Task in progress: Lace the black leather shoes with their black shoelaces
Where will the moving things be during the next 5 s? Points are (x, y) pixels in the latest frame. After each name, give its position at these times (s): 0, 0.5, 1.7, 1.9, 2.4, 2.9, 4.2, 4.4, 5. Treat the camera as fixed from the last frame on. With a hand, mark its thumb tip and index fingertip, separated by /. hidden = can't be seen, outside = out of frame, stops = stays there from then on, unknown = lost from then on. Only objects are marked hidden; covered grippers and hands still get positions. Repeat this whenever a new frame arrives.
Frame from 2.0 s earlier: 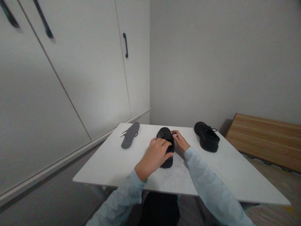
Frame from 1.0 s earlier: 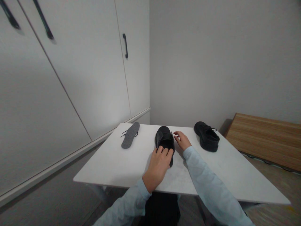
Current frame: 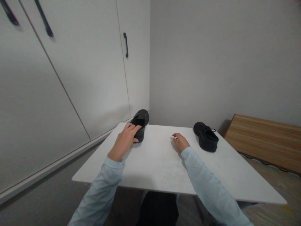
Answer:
black leather shoe without lace: (140, 124) (132, 132) stops
black leather shoe with lace: (206, 137) (206, 137) (206, 137) (206, 137) (206, 137) (206, 135) (191, 132) (185, 134) (168, 143)
black shoelace: (209, 129) (209, 129) (209, 129) (209, 129) (209, 129) (209, 128) (198, 126) (191, 127) (169, 135)
left hand: (138, 139)/(142, 128) (128, 143)/(133, 134) (159, 134)/(158, 130) (164, 137)/(164, 134) (162, 142)/(164, 140) (161, 142)/(164, 141) (161, 141)/(164, 141) (160, 140)/(163, 140) (162, 135)/(163, 131)
right hand: (174, 139)/(172, 137) (174, 140)/(171, 137) (172, 140)/(170, 140) (173, 139)/(171, 138) (185, 133)/(184, 130) (204, 133)/(204, 131) (187, 129)/(185, 128) (179, 132)/(177, 133) (160, 148)/(159, 150)

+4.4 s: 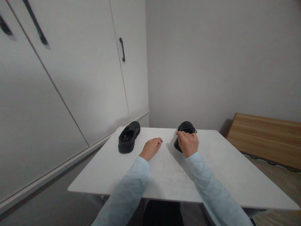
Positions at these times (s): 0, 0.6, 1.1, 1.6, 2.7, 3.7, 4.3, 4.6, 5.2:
black leather shoe with lace: (185, 136) (168, 147) (167, 153) stops
black shoelace: (190, 129) (168, 138) (169, 143) (170, 142) (173, 139) (168, 140) stops
left hand: (160, 144)/(162, 143) (161, 138)/(163, 134) (167, 144)/(168, 136) (168, 146)/(169, 138) (167, 146)/(168, 138) (164, 140)/(163, 141) (161, 137)/(159, 134) (170, 145)/(167, 140) (169, 145)/(167, 143)
right hand: (179, 135)/(177, 135) (159, 153)/(159, 155) (174, 144)/(169, 145) (169, 143)/(172, 144) (184, 130)/(182, 133) (172, 141)/(170, 139) (171, 144)/(169, 141) (169, 145)/(169, 141) (172, 145)/(169, 141)

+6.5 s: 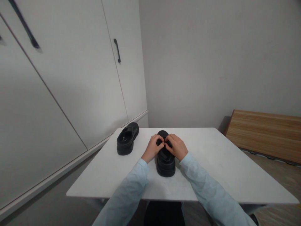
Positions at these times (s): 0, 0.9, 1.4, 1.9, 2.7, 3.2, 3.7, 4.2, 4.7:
black shoelace: (165, 142) (167, 141) (166, 141) (169, 141) (173, 145) (172, 149) (168, 144) (168, 143) (169, 140)
left hand: (163, 143)/(163, 142) (164, 144)/(165, 142) (163, 144)/(164, 142) (164, 144)/(166, 142) (162, 144)/(164, 146) (161, 140)/(160, 149) (159, 137)/(164, 141) (163, 141)/(167, 138) (163, 142)/(167, 137)
right hand: (166, 143)/(166, 143) (169, 143)/(169, 142) (167, 143)/(167, 142) (172, 136)/(171, 137) (186, 130)/(180, 133) (174, 132)/(174, 136) (167, 141)/(169, 142) (168, 139)/(169, 141) (169, 139)/(172, 135)

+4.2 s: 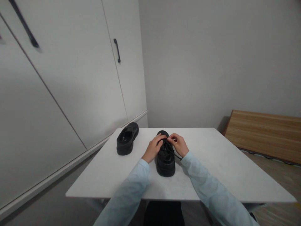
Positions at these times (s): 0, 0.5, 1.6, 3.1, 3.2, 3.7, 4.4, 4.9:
black shoelace: (168, 143) (169, 139) (171, 133) (164, 141) (164, 141) (163, 141) stops
left hand: (163, 141)/(167, 138) (162, 142)/(167, 137) (163, 142)/(166, 138) (163, 141)/(162, 141) (162, 141)/(161, 142) (161, 138)/(161, 140) (161, 139)/(158, 136) (160, 139)/(159, 138)
right hand: (168, 138)/(169, 140) (169, 138)/(172, 134) (177, 132)/(177, 130) (166, 143)/(164, 136) stops

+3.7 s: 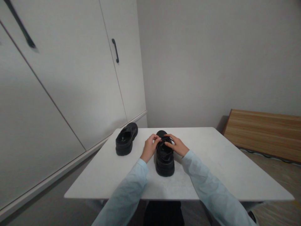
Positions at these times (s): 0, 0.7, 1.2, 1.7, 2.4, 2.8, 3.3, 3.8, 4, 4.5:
black shoelace: (162, 141) (161, 140) (161, 140) (160, 140) (158, 138) (156, 137) (156, 136) (156, 137) (158, 138) (164, 140)
left hand: (160, 138)/(160, 140) (161, 139)/(157, 135) (159, 138)/(158, 137) (160, 143)/(160, 139) (155, 139)/(157, 136) (152, 136)/(151, 132) (152, 134)/(149, 132) (152, 134)/(151, 133) (156, 137)/(155, 136) (158, 138)/(159, 139)

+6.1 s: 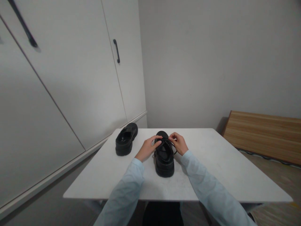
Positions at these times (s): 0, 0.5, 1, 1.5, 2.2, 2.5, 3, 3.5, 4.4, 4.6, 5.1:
left hand: (161, 142)/(163, 138) (164, 150)/(164, 138) stops
right hand: (169, 137)/(170, 139) (169, 138)/(170, 136) (170, 138)/(171, 135) (169, 138)/(171, 136) (169, 140)/(169, 139) (168, 141)/(170, 141) (168, 140)/(170, 142) (172, 136)/(172, 138) (173, 133)/(174, 135) (173, 133)/(174, 135) (172, 134)/(173, 137)

